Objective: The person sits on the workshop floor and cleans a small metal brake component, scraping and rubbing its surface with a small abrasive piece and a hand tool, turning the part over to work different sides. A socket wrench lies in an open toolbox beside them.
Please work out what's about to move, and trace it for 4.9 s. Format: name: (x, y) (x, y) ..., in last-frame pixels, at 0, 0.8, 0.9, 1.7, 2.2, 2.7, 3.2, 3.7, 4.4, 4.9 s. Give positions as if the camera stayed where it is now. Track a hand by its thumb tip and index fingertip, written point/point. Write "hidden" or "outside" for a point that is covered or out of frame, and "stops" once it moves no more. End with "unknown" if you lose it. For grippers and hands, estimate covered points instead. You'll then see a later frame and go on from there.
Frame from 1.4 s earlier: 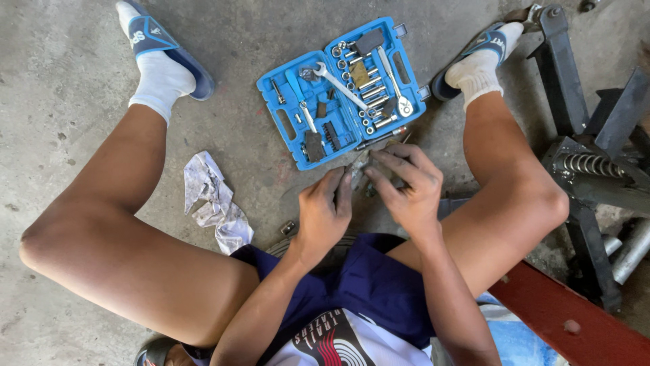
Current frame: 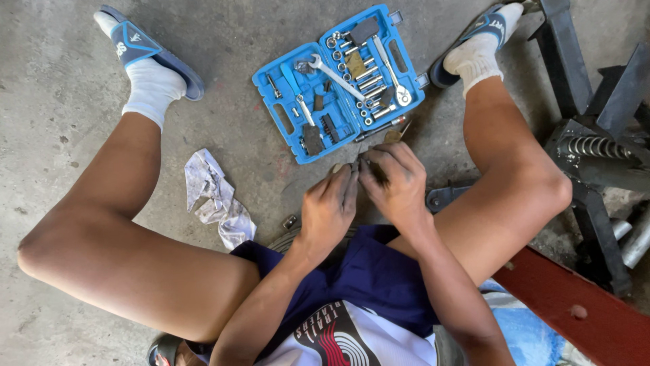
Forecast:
small grey metal brake part: (356, 166) (353, 171) (353, 167) (353, 168) (350, 170) (346, 161) (353, 166) (349, 170) (340, 151) (341, 156)
small yellowish abrasive piece: hidden hidden hidden hidden hidden (375, 169) (392, 158) (352, 156) (350, 143) (349, 135)
left hand: (354, 179)/(349, 167) (347, 175)/(344, 168) (348, 176)/(344, 167) (340, 175)/(338, 165) (348, 183)/(345, 170) (333, 167)/(337, 152) (338, 169)/(343, 167) (342, 170)/(348, 169) (331, 160)/(336, 149) (329, 160)/(336, 160)
right hand: (364, 166)/(370, 155) (371, 167)/(373, 155) (365, 166)/(368, 157) (389, 167)/(384, 157) (360, 175)/(367, 161) (375, 172)/(379, 155) (393, 154)/(395, 143) (358, 149)/(363, 147) (354, 136)/(357, 135) (354, 146)/(355, 142)

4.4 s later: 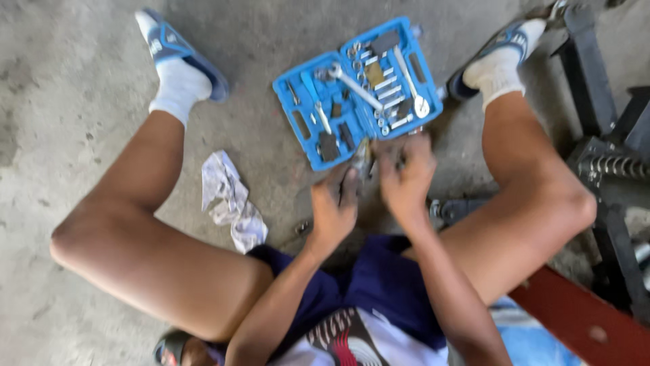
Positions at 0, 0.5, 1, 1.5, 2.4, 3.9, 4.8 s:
small grey metal brake part: (361, 160) (361, 165) (368, 169) (358, 167) hidden (414, 141) (416, 135)
small yellowish abrasive piece: (371, 153) (369, 144) (398, 122) (376, 164) hidden (418, 160) hidden
left hand: (351, 169)/(356, 158) (349, 169)/(355, 169) (349, 172)/(358, 169) (361, 171)/(354, 153) (383, 157)/(381, 144) (409, 165)/(401, 161) (418, 154)/(412, 148)
right hand: (376, 146)/(380, 145) (374, 156)/(375, 152) (403, 131)/(405, 128) (380, 165)/(382, 160) (394, 160)/(390, 143) (428, 156)/(423, 139) (429, 154)/(426, 136)

